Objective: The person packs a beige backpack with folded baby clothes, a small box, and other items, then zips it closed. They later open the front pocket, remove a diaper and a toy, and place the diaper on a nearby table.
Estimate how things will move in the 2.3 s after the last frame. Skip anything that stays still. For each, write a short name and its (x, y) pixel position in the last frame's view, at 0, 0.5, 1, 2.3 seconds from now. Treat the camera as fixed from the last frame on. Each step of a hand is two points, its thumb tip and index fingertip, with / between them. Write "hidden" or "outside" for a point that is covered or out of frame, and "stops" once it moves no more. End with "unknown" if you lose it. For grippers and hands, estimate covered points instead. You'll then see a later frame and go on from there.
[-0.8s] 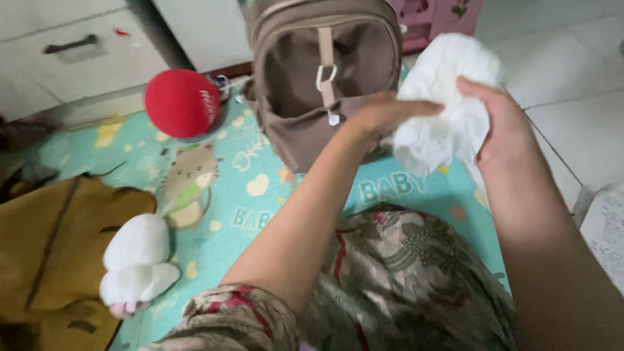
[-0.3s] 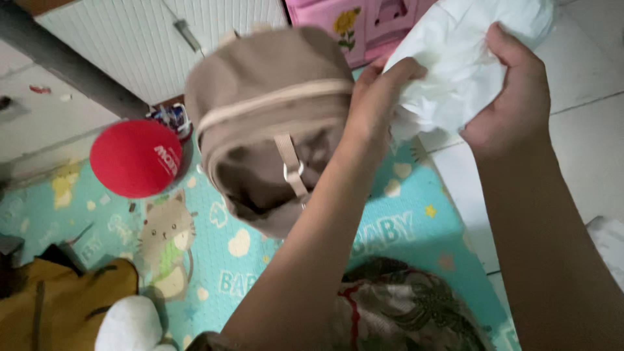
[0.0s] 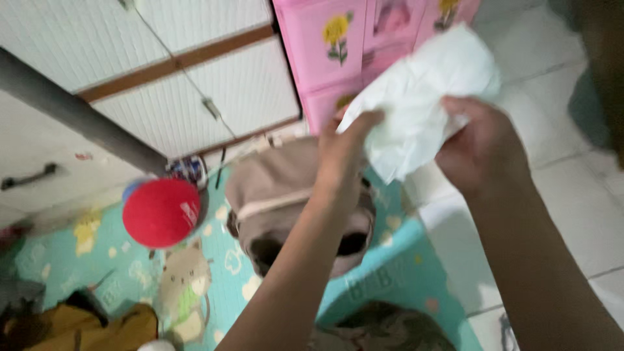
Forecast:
white diaper: (419, 100) (438, 145) (555, 188) hidden
left hand: (378, 117)/(368, 108) (395, 138)/(381, 130) (505, 160)/(501, 157) unknown
right hand: (448, 98)/(431, 77) (468, 165)/(468, 140) (599, 201)/(606, 208) unknown

